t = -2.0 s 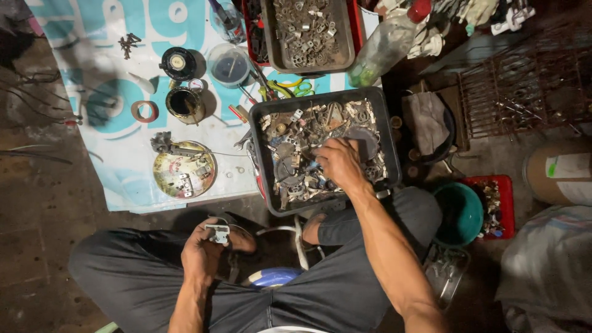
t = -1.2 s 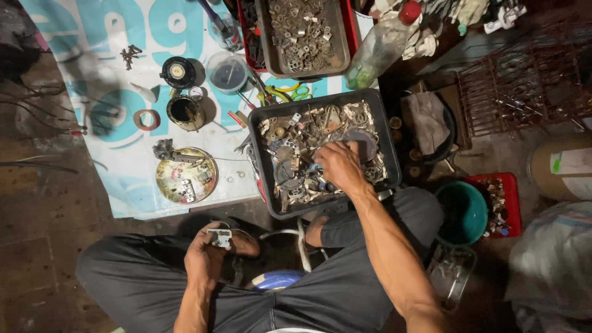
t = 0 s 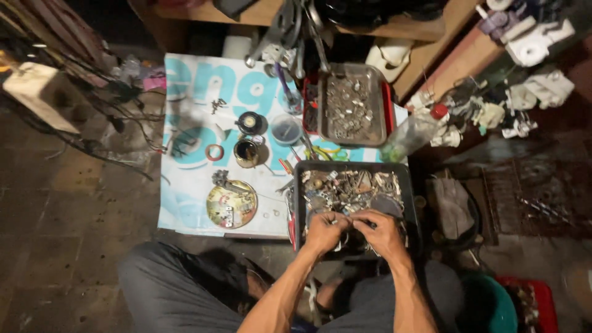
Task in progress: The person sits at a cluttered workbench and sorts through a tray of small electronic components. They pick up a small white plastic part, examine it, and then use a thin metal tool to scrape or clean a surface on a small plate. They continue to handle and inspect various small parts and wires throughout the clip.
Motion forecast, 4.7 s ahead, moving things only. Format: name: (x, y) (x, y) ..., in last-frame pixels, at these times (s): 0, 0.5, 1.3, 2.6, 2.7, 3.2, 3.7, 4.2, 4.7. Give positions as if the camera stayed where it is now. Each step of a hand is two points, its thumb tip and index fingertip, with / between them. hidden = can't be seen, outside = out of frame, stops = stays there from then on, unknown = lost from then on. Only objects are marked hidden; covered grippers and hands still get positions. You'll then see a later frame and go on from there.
small slotted metal bracket: hidden hidden hidden hidden hidden hidden hidden (344, 222) (332, 217)
tiny metal fastener: (350, 218) (349, 218) (350, 214) (361, 214) (362, 214) (359, 212) (356, 214) (359, 212) hidden
left hand: (346, 220)/(348, 220) (346, 218)/(349, 222) (350, 215)/(352, 216) (359, 217)/(362, 215) (360, 218)/(362, 216) (354, 216)/(357, 214) (355, 215)/(357, 215) (333, 199)/(331, 206) (325, 219)/(308, 197)
right hand: (353, 221)/(351, 218) (353, 223)/(349, 216) (353, 220)/(349, 211) (361, 221)/(362, 211) (360, 221)/(361, 211) (363, 213)/(363, 207) (357, 220)/(357, 212) (360, 216)/(360, 211) (347, 224)/(351, 220)

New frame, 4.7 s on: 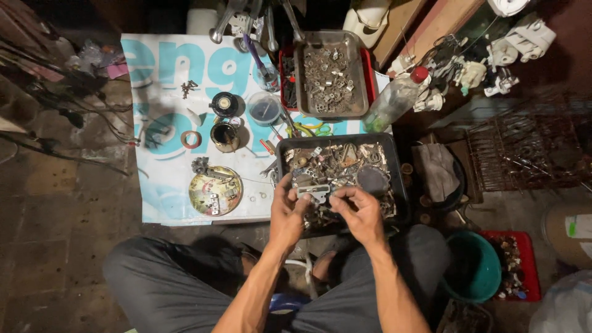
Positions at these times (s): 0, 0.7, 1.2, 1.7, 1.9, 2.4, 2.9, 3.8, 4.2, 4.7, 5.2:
small slotted metal bracket: (314, 193) (310, 202) (308, 206) (308, 205) (308, 206) (307, 208) (305, 207) stops
left hand: (308, 197)/(289, 176) (309, 207)/(305, 195) (309, 209)/(308, 197) (309, 210)/(310, 198) (312, 210)/(311, 199) (314, 213)/(311, 206) (310, 210)/(307, 204) (311, 211)/(310, 207) stops
right hand: (331, 199)/(335, 195) (319, 206)/(322, 202) (314, 209)/(317, 207) (315, 207)/(323, 202) (316, 205)/(325, 196) (315, 209)/(321, 198) (314, 209)/(319, 204) (312, 208)/(319, 208) (312, 208)/(320, 208) (316, 205)/(315, 198) (308, 207)/(309, 203)

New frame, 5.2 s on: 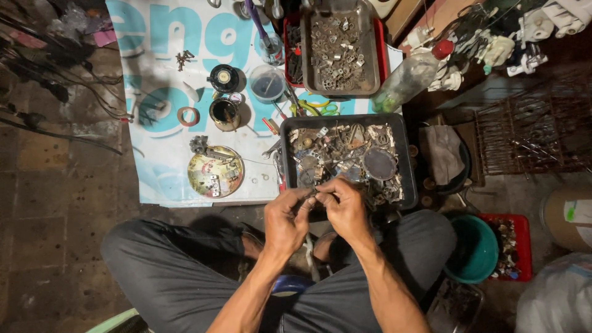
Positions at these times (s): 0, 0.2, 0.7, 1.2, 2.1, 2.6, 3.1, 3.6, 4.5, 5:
small slotted metal bracket: (309, 194) (308, 192) (307, 190) (304, 186) (294, 183) (275, 183) (230, 215) (230, 215) (263, 213) (256, 214)
grey round disc: (379, 164) (379, 164) (379, 164) (379, 164) (379, 164) (379, 164) (379, 164) (379, 164) (383, 165) (369, 170)
left hand: (315, 199)/(316, 197) (314, 196)/(314, 192) (311, 191)/(313, 189) (302, 190)/(300, 184) (284, 184)/(287, 179) (265, 187)/(267, 183) (227, 221)/(225, 213) (225, 222)/(224, 213) (258, 217)/(258, 215) (250, 218)/(252, 211)
right hand: (315, 192)/(316, 188) (316, 192)/(316, 187) (318, 190)/(315, 182) (317, 187)/(314, 176) (330, 210)/(328, 207) (340, 208)/(344, 214) (347, 205)/(341, 205) (371, 214)/(372, 223) (369, 183)/(388, 158) (381, 172)/(377, 167)

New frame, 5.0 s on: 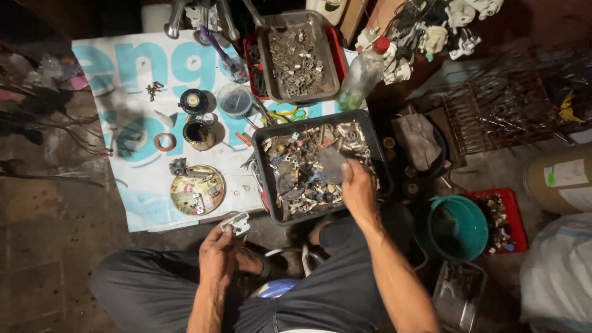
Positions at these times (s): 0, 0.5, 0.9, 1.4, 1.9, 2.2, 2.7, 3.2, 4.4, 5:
small slotted metal bracket: (236, 224) (240, 224) (248, 219) (257, 189) (270, 186) (262, 197) (236, 209) (220, 223) (227, 215) (188, 227)
black tray of scrap parts: (321, 167) (321, 167) (322, 167) (321, 171) (360, 187) (440, 194) (512, 195) (437, 153) (412, 153) (412, 153)
grey round disc: (334, 165) (319, 190) (318, 190) (310, 194) (339, 212) (408, 201) (476, 183) (416, 143) hidden hidden
left hand: (230, 227)/(233, 221) (234, 228)/(237, 221) (244, 223)/(248, 216) (253, 191)/(253, 188) (264, 190)/(265, 189) (258, 202)/(257, 203) (231, 214)/(232, 214) (215, 228)/(220, 225) (225, 221)/(224, 221) (184, 233)/(184, 228)
right hand: (346, 165)/(344, 161) (335, 191)/(342, 183) (381, 177)/(377, 179) (372, 198)/(376, 193) (413, 252)/(416, 248) (458, 272)/(464, 261) (486, 261)/(493, 250) (413, 199)/(410, 195) (437, 165)/(433, 167) (247, 206)/(247, 198)

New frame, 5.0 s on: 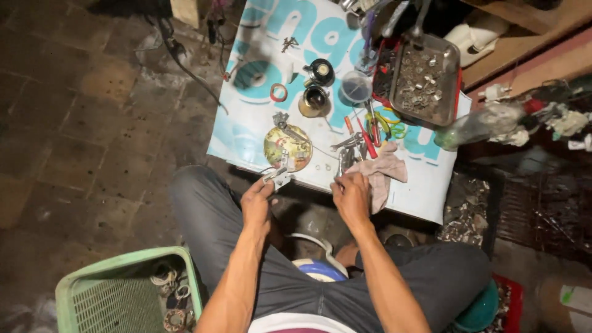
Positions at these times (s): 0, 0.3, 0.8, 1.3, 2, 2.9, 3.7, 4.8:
small slotted metal bracket: (278, 177) (280, 176) (290, 172) (314, 175) (318, 178) (278, 169) (281, 178) (282, 181)
left hand: (273, 180)/(271, 176) (274, 181)/(273, 175) (289, 178)/(285, 172) (310, 185)/(304, 175) (312, 188)/(306, 178) (277, 178)/(273, 172) (278, 184)/(277, 179) (278, 182)/(279, 181)
right hand: (334, 185)/(337, 178) (326, 172)/(330, 169) (314, 180)/(318, 177) (316, 186)/(321, 184) (319, 189)/(323, 184) (342, 157)/(336, 151) outside outside

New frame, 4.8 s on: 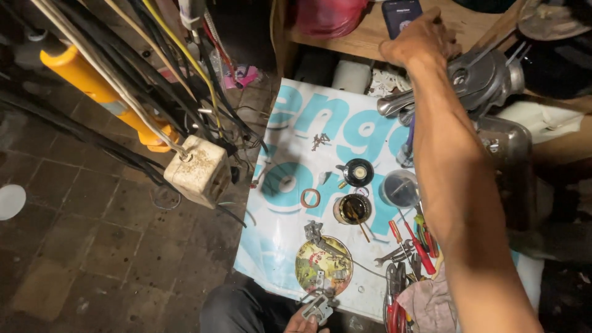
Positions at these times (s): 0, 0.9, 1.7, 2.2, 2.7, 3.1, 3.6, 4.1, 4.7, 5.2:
small slotted metal bracket: (317, 308) hidden (315, 301) (317, 264) (314, 263) (313, 262) (293, 259) (305, 260) (307, 261) (312, 259)
black smartphone: (403, 18) (394, 18) (416, 58) (416, 58) (416, 58) hidden hidden hidden hidden hidden
right hand: (386, 51)/(431, 20) (384, 30)/(415, 8) (367, 256)/(379, 234) (363, 230)/(361, 220) (355, 234)/(351, 222) (357, 229)/(353, 223) (377, 246)/(378, 231) (373, 227)/(372, 222) (379, 229)/(378, 227) (385, 231)/(383, 230)

